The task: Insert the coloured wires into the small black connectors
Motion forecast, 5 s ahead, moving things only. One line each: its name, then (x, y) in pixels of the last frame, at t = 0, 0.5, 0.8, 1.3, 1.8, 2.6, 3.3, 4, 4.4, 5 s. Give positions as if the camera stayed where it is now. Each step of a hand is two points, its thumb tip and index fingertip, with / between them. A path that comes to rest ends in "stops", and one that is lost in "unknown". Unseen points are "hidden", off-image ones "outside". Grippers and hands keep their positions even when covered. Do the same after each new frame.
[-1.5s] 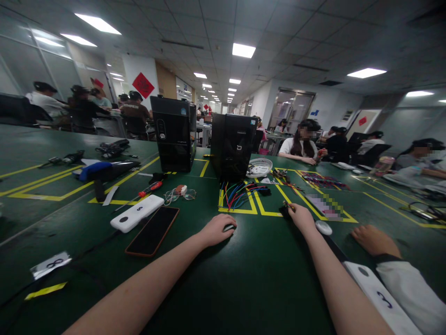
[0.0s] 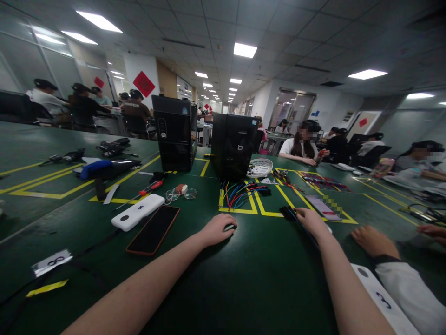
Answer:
black connector with coloured wires: (289, 213) (288, 213) (289, 213) (288, 213) (290, 214) (289, 214) (287, 212) (287, 213) (250, 223) (233, 223)
right hand: (297, 213)/(293, 210) (297, 214)/(293, 211) (297, 214)/(293, 210) (296, 215)/(292, 212) (295, 215)/(291, 216) (300, 201)/(297, 201) (292, 208)/(289, 207) (292, 208)/(289, 208) (253, 219)/(250, 216) (236, 229)/(230, 223)

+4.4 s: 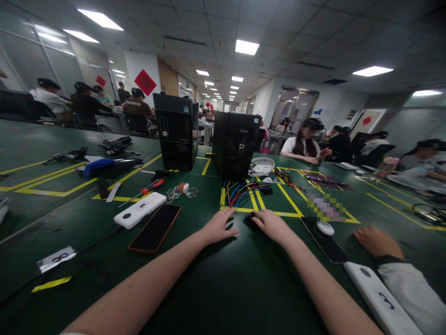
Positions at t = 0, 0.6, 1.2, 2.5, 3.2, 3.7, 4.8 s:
black connector with coloured wires: (252, 221) (235, 221) (233, 220) (237, 223) stops
left hand: (237, 232)/(238, 210) (234, 228)/(233, 219) (233, 228)/(231, 219) (234, 229)/(232, 218) (234, 226)/(233, 217) (233, 226)/(231, 217) (233, 226)/(234, 213)
right hand: (255, 218)/(252, 215) (237, 228)/(231, 222) (235, 223)/(230, 222) (243, 220)/(239, 221) (238, 225)/(234, 220) (243, 219)/(239, 217) (242, 223)/(239, 222)

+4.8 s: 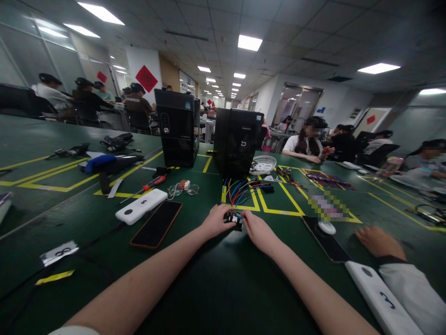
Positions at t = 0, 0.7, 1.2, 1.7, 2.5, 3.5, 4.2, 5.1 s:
black connector with coloured wires: (238, 221) (281, 205) (290, 209) stops
left hand: (235, 224)/(236, 210) (235, 223)/(240, 213) (235, 223)/(240, 215) (235, 223)/(240, 216) (235, 223)/(239, 217) (235, 223)/(239, 219) stops
right hand: (243, 221)/(240, 220) (278, 208)/(286, 210) (292, 206)/(299, 210) (296, 204)/(297, 204) (297, 203)/(299, 204) (294, 204)/(292, 200) (292, 205)/(289, 203) (298, 210)/(296, 207)

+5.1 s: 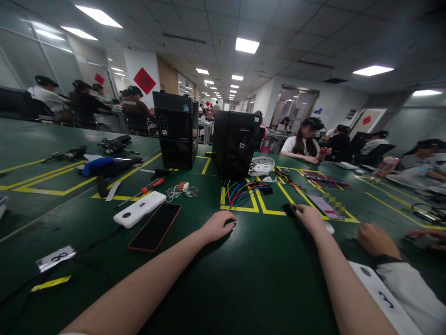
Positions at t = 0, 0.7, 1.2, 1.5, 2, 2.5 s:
black connector with coloured wires: (290, 210) (290, 210) (289, 210) (289, 210) (288, 211) (233, 225)
left hand: (235, 225)/(238, 222) (235, 224)/(238, 222) (235, 224)/(238, 222) (235, 224)/(238, 222) (235, 224)/(238, 222) (230, 214)/(234, 213)
right hand: (296, 210)/(295, 207) (300, 204)/(298, 203) (297, 205)/(294, 203) (295, 205)/(292, 203) (294, 206)/(291, 204) (234, 224)/(230, 220)

